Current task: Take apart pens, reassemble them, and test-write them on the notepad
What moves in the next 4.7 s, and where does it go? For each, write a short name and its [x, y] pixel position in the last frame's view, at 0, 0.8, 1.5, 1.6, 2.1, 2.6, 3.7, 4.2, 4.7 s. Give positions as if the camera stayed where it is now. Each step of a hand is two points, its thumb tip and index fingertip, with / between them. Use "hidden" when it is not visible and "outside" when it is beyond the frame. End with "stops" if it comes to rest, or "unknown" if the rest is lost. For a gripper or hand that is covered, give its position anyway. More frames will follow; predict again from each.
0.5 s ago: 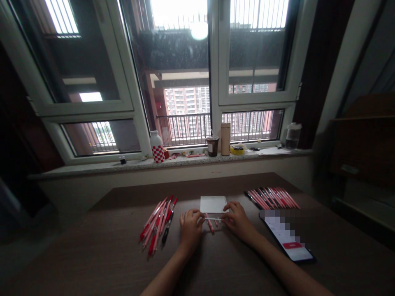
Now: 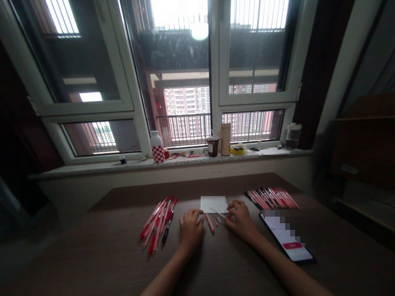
right hand: [228, 218]/[228, 220] [227, 223]/[228, 224] [226, 222]/[227, 224] [226, 222]/[227, 224] [225, 217]/[228, 221] [233, 212]/[229, 206] [223, 220]/[219, 212] [221, 222]/[217, 215] [222, 221]/[218, 215]

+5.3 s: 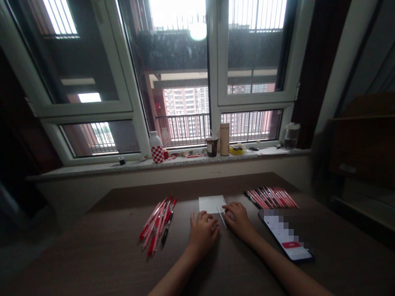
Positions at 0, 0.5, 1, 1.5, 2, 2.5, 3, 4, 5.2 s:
small pink pen plunger: [217, 224] [215, 220] [214, 215] [211, 216] [211, 216] [212, 216] [213, 216] [213, 217] [213, 220]
left hand: [217, 228]/[219, 223] [217, 225]/[221, 224] [211, 219]/[214, 215] [207, 220]/[212, 218] [208, 219]/[211, 220] [209, 219]/[211, 219] [211, 219]/[211, 219] [213, 220]/[213, 223] [213, 222]/[213, 223]
right hand: [226, 214]/[222, 208] [227, 213]/[222, 208] [229, 213]/[223, 206] [227, 213]/[222, 208] [224, 215]/[219, 214] [223, 216]/[219, 216] [221, 218]/[217, 217] stops

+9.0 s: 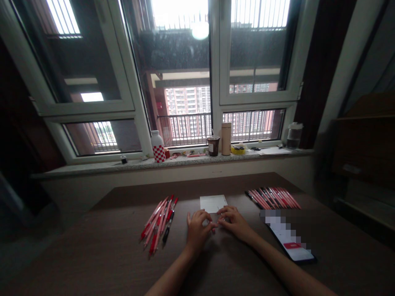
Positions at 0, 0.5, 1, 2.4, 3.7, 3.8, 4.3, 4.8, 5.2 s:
pink and red pen barrel: [214, 230] [214, 230] [213, 227] [210, 220] [214, 220] [214, 219] [214, 219] [209, 217] [206, 213]
left hand: [213, 222]/[212, 222] [205, 222]/[211, 217] [208, 226]/[214, 222] [210, 223]/[211, 221] [210, 223]/[215, 219] [209, 222]/[212, 218] [211, 223]/[211, 221] [209, 219]/[210, 218] [208, 217]/[209, 215]
right hand: [219, 221]/[219, 222] [226, 216]/[225, 216] [225, 216]/[224, 216] [222, 217]/[220, 216] [221, 219]/[220, 218] [221, 218]/[220, 217] [221, 216]/[221, 216] [225, 215]/[220, 211] [225, 215]/[221, 213]

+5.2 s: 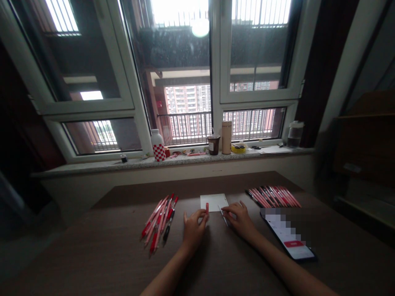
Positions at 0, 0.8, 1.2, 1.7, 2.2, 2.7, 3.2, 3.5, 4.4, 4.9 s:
pink and red pen barrel: [207, 212] [207, 212] [209, 212] [209, 217] [210, 220] [211, 220] [210, 218] [210, 216] [208, 215] [207, 214]
right hand: [225, 213]/[221, 211] [226, 213]/[221, 211] [226, 213]/[222, 211] [225, 217]/[226, 217] [224, 222]/[228, 222] [225, 220]/[227, 222] [225, 219]/[227, 222] [226, 216]/[227, 219] [230, 212]/[226, 212] [232, 211]/[229, 211]

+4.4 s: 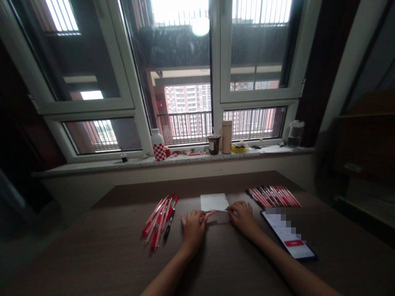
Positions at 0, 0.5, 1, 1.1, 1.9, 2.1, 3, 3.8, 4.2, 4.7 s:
right hand: [230, 211]/[226, 211] [232, 211]/[229, 211] [233, 211]/[229, 210] [232, 211]/[228, 210] [228, 214]/[223, 213] [228, 213]/[223, 213] [226, 213]/[221, 213] [228, 219]/[227, 213] stops

